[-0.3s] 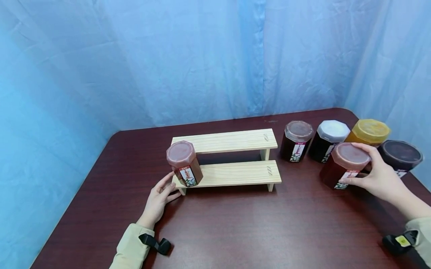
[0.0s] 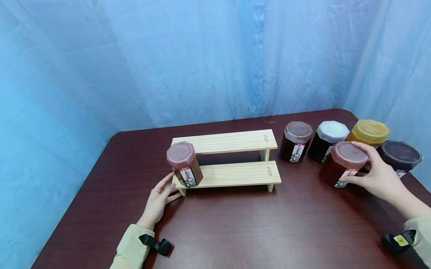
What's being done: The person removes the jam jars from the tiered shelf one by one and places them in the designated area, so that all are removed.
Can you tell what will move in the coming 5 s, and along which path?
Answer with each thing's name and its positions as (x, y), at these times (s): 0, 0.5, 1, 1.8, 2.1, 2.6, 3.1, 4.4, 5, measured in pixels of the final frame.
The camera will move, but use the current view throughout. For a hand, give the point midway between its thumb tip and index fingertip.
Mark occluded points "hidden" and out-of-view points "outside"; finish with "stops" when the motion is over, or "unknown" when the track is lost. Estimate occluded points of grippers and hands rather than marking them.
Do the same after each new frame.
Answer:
right hand: (350, 160) (349, 158) (350, 157) (368, 147) (363, 150) (324, 160) (286, 164) (226, 158) (206, 156)

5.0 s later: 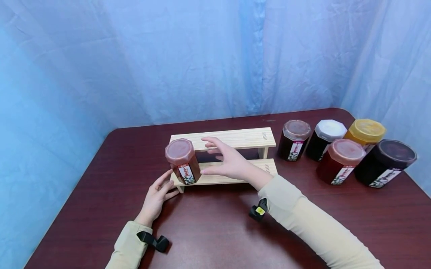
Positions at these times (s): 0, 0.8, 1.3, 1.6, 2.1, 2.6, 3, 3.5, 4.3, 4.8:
reddish jam jar with orange-red label: (183, 161) (183, 161) (183, 161) (182, 161) (183, 161) (185, 164) (190, 166) (199, 167) (219, 160) (233, 162)
right hand: (205, 154) (190, 160) (186, 161) (185, 160) (185, 161) (188, 164) (192, 166) (201, 165) (220, 158) (235, 159)

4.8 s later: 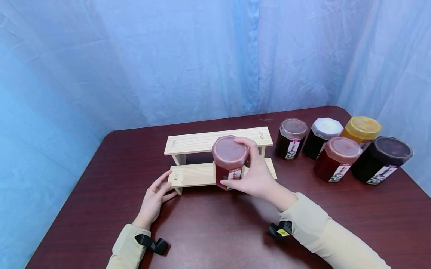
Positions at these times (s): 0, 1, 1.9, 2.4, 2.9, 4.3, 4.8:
reddish jam jar with orange-red label: (230, 162) (276, 159) (297, 160) (297, 164) (300, 166) (302, 168) (301, 164)
right hand: (232, 160) (278, 157) (298, 152) (298, 155) (301, 159) (306, 164) (307, 160)

